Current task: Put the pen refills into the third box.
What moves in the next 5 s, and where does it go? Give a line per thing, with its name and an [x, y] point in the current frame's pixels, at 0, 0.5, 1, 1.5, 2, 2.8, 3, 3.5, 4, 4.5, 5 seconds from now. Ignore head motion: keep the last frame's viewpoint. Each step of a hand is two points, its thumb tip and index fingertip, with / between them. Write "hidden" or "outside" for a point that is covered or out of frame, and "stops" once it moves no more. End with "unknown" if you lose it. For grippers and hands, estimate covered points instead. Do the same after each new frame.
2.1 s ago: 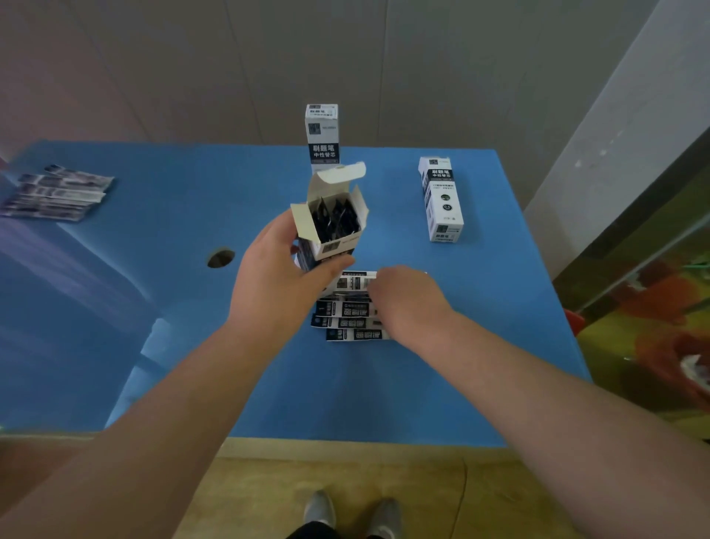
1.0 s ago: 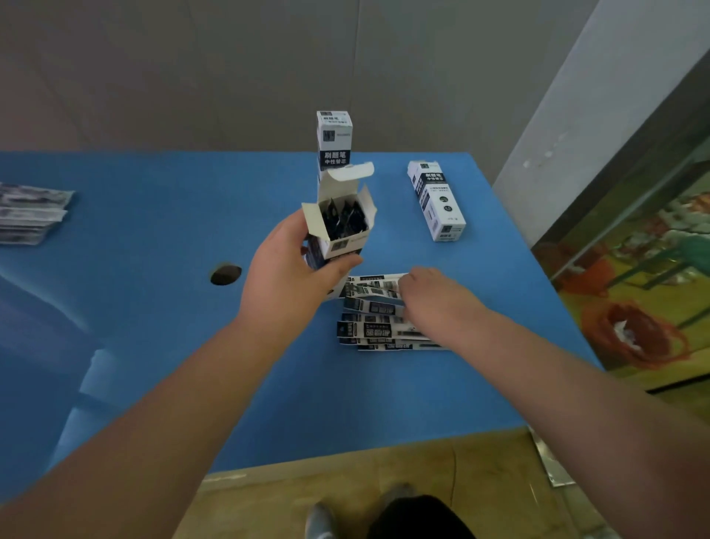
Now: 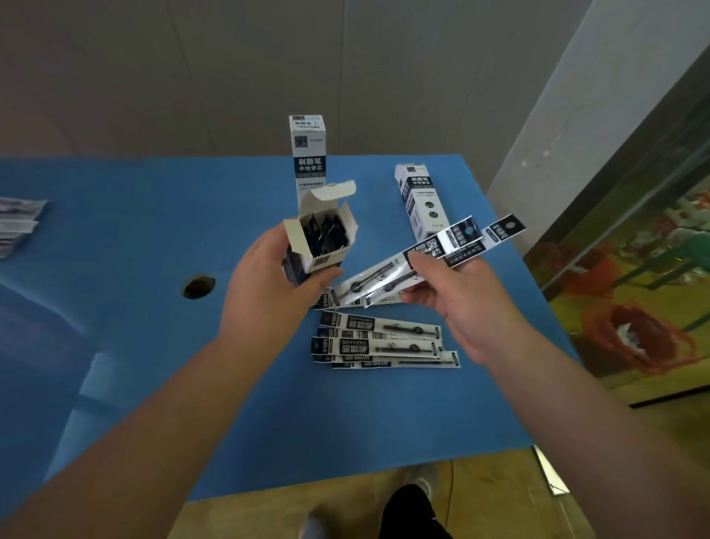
white and black refill box: [321, 244] [329, 250] [331, 254] [331, 258] [337, 258] [345, 258] [344, 260] [340, 254] [320, 241] [311, 241] [311, 239]
bunch of packaged pen refills: [422, 260] [467, 219] [468, 196] [417, 207] [390, 210] [364, 249] [360, 251] hidden hidden hidden hidden
bunch of packaged pen refills: [377, 299] [377, 299] [377, 299] [377, 299] [377, 299] [377, 299] [377, 299] [377, 299] [377, 299] [354, 292] [379, 277]
left hand: [338, 269]/[320, 236] [344, 274]/[327, 232] [342, 277]/[329, 233] [345, 280]/[333, 233] [357, 278]/[341, 236] [365, 279]/[351, 237] [363, 280]/[348, 241] [363, 275]/[348, 228] [337, 265]/[314, 228] [328, 265]/[304, 229] [331, 262]/[307, 228]
right hand: [414, 256]/[404, 261] [456, 215]/[442, 210] [439, 196]/[432, 210] [379, 215]/[380, 232] [357, 216]/[365, 217] [355, 225]/[365, 256] [351, 224]/[361, 254] [348, 245]/[358, 267] [364, 292]/[357, 270] [365, 306]/[376, 301] [366, 293]/[396, 292]

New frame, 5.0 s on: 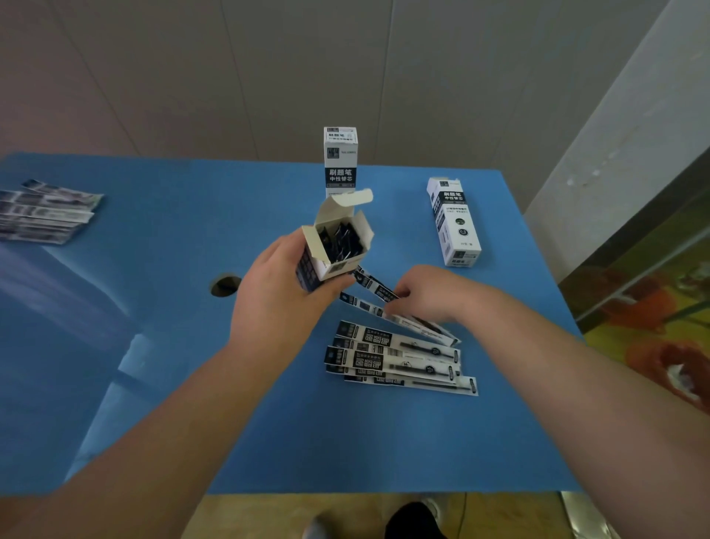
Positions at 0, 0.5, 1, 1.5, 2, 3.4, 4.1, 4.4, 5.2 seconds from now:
white and black refill box: [333, 251] [338, 247] [342, 250] [349, 260] [356, 263] [361, 258] [365, 258] [369, 260] [352, 259]
bunch of packaged pen refills: [394, 299] [425, 260] [488, 208] [489, 204] [448, 222] [408, 219] [407, 218] [398, 242] hidden
left hand: [350, 276]/[330, 240] [355, 272]/[333, 235] [359, 271]/[344, 235] [369, 283]/[352, 241] [377, 283]/[358, 245] [381, 279]/[361, 248] [387, 282]/[369, 240] [389, 284]/[372, 242] [378, 281]/[362, 240]
right hand: [386, 307]/[416, 310] [403, 255]/[421, 262] [461, 195]/[456, 208] [430, 193]/[430, 212] [372, 228]/[389, 232] [370, 234]/[401, 256] [373, 240]/[398, 252] [382, 251]/[395, 275] [360, 238]/[356, 234]

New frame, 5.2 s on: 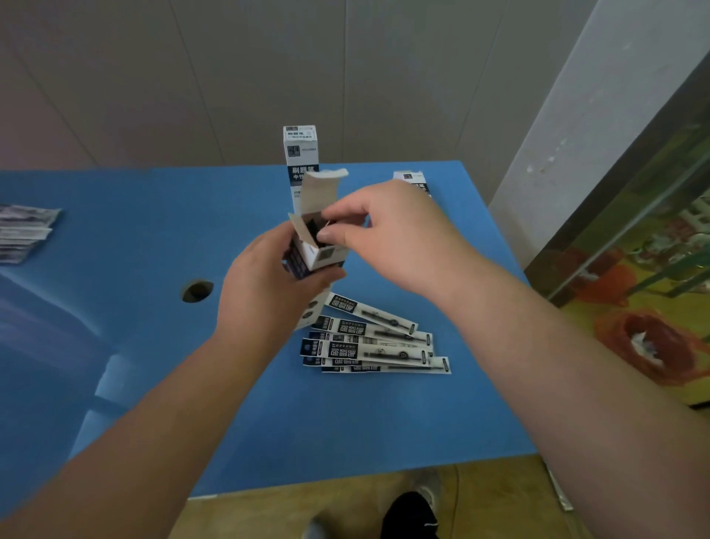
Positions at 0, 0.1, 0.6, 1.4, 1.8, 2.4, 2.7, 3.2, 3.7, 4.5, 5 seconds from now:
white and black refill box: [316, 251] [313, 255] [288, 253] [306, 255] [298, 253] [299, 253] [297, 252] [297, 253] [299, 259] stops
bunch of packaged pen refills: [372, 313] [372, 313] [372, 313] [352, 312] [346, 298] [375, 265] [384, 255] [413, 169] [338, 169] [322, 180] [295, 187]
left hand: [343, 270]/[325, 232] [339, 274]/[320, 238] [313, 270]/[289, 237] [323, 282]/[298, 247] [315, 278]/[290, 246] [316, 278]/[293, 245] [314, 278]/[292, 247] [315, 280]/[294, 245] [318, 282]/[296, 247] [320, 284]/[297, 252] [316, 280]/[295, 243]
right hand: [319, 228]/[317, 225] [319, 230]/[308, 222] [336, 204]/[337, 209] [377, 316]/[373, 318] [392, 316]/[382, 319] [369, 271]/[379, 275] [377, 250]/[374, 252] [395, 172]/[390, 179] [310, 201]/[302, 189] [299, 222]/[294, 210] [294, 210]/[302, 212]

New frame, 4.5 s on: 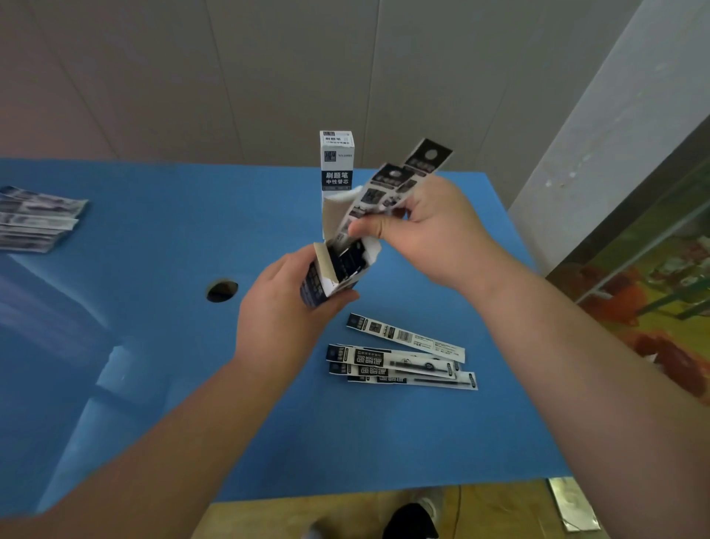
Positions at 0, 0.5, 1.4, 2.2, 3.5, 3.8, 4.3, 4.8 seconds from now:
white and black refill box: [336, 269] [331, 266] [330, 266] [335, 275] [331, 256] [344, 258] stops
bunch of packaged pen refills: [388, 192] [354, 197] [339, 232] hidden hidden hidden hidden hidden
bunch of packaged pen refills: [390, 360] [390, 360] [390, 360] [390, 360] [390, 360] [390, 360] [386, 336] [387, 342]
right hand: [345, 230]/[345, 218] [341, 218]/[346, 220] [335, 242]/[331, 236] [372, 251]/[367, 269] [386, 232]/[394, 226] [378, 356]/[387, 313] [390, 345]/[396, 344] [402, 345]/[408, 344]

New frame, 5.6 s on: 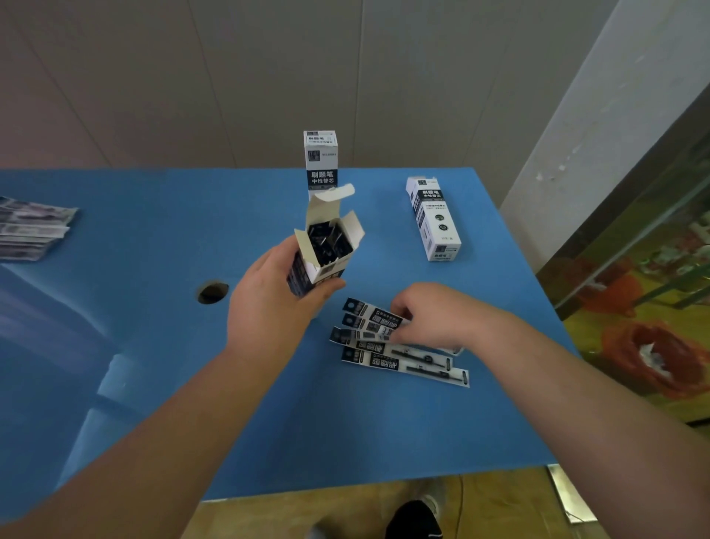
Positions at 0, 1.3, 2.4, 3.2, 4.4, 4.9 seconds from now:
white and black refill box: [324, 253] [326, 262] [320, 257] [331, 266] [324, 268] [324, 267]
bunch of packaged pen refills: [386, 320] [405, 174] [318, 208] [320, 231] hidden hidden
left hand: [342, 278]/[320, 248] [345, 283]/[321, 251] [339, 279]/[318, 244] [348, 287]/[326, 253] [317, 262]/[305, 219] [319, 257]/[311, 219]
right hand: [391, 336]/[397, 331] [391, 189]/[392, 197] [328, 231]/[334, 219] [339, 263]/[354, 272] [336, 248]/[334, 220] [338, 245]/[334, 203]

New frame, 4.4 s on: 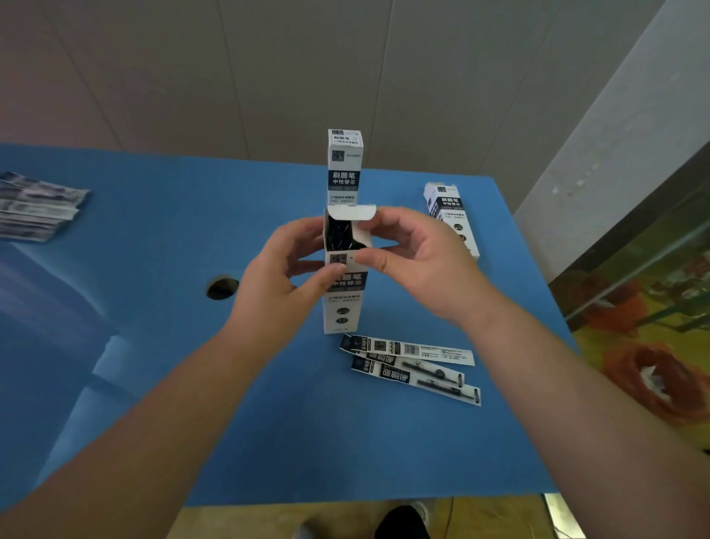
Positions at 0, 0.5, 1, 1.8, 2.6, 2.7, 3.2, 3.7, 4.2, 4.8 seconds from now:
white and black refill box: [345, 276] [345, 275] [346, 280] [346, 279] [346, 279] [346, 279] [346, 279] [344, 279] [342, 274] [410, 215]
left hand: [337, 268]/[329, 223] [341, 264]/[337, 225] [339, 263]/[344, 230] [333, 241]/[343, 211] [326, 223]/[343, 211] [328, 222]/[344, 209] [329, 230]/[337, 224] [329, 236]/[342, 231] [340, 307]/[340, 263] [399, 250]/[400, 215]
right hand: [358, 256]/[359, 226] [361, 253]/[359, 208] [364, 238]/[358, 216] [367, 227]/[361, 215] [364, 229]/[356, 227] [367, 228]/[357, 225] [369, 235]/[363, 243] [361, 249]/[365, 226] [353, 298]/[373, 237] [415, 246]/[413, 215]

